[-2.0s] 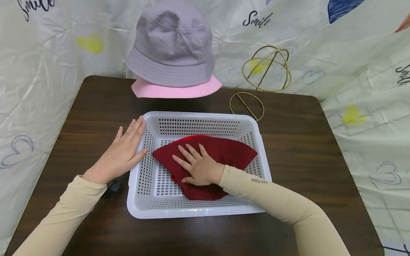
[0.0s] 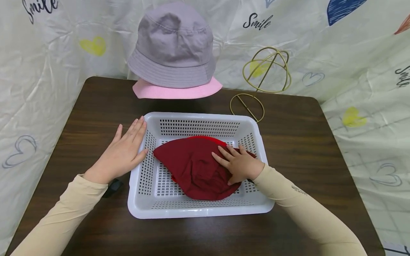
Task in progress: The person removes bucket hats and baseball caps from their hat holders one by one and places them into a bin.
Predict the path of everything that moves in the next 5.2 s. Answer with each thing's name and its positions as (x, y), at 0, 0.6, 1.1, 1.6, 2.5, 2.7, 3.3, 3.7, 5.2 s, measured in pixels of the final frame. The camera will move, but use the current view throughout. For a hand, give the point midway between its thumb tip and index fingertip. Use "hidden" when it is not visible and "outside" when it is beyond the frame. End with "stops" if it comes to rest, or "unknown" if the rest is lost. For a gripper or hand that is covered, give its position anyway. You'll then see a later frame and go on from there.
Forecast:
right hand: (226, 170) (225, 169) (225, 169) (223, 147) (221, 100) (221, 95) (216, 80) (215, 72) (197, 36)

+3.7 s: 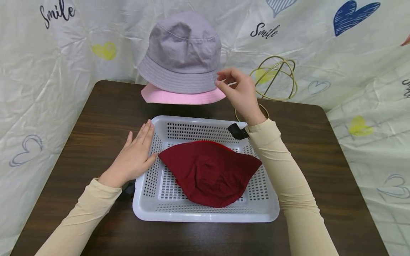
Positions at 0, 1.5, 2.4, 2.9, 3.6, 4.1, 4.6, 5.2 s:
gray bucket hat: (182, 54) (182, 54) (180, 55) (180, 54) (180, 57) (181, 57) (181, 58) (180, 42)
right hand: (223, 78) (207, 44) (199, 40) (201, 43) (200, 43) (203, 45) (199, 43) (202, 24)

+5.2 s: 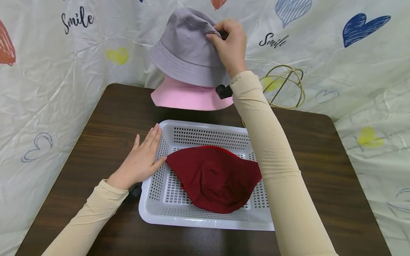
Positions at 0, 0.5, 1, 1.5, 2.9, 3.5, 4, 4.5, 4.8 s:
gray bucket hat: (191, 49) (199, 42) (210, 47) (219, 67) (220, 132) (219, 132) (218, 141) (217, 155) (218, 162)
right hand: (214, 33) (228, 22) (245, 28) (261, 48) (245, 140) (232, 146) (225, 157) (216, 180) (217, 197)

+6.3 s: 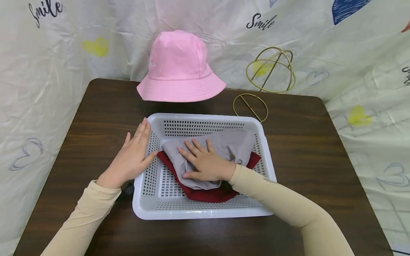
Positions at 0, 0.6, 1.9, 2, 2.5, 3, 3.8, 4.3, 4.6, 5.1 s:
gray bucket hat: (210, 156) (211, 159) (213, 160) (213, 160) (213, 160) (214, 162) (211, 163) (210, 164) stops
right hand: (186, 161) (218, 173) (190, 161) (186, 163) (184, 167) (185, 170) (231, 166) unknown

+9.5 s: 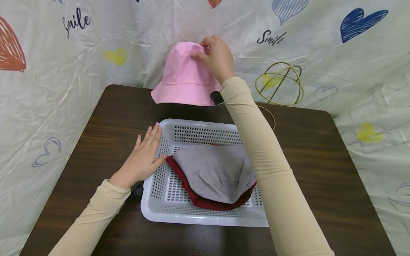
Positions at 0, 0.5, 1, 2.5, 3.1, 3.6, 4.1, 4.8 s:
pink bucket hat: (189, 75) (189, 72) (195, 56) (222, 60) (230, 57) (246, 53) (254, 89) (223, 150)
right hand: (201, 50) (203, 43) (216, 22) (232, 31) (247, 22) (272, 19) (293, 59) (232, 150)

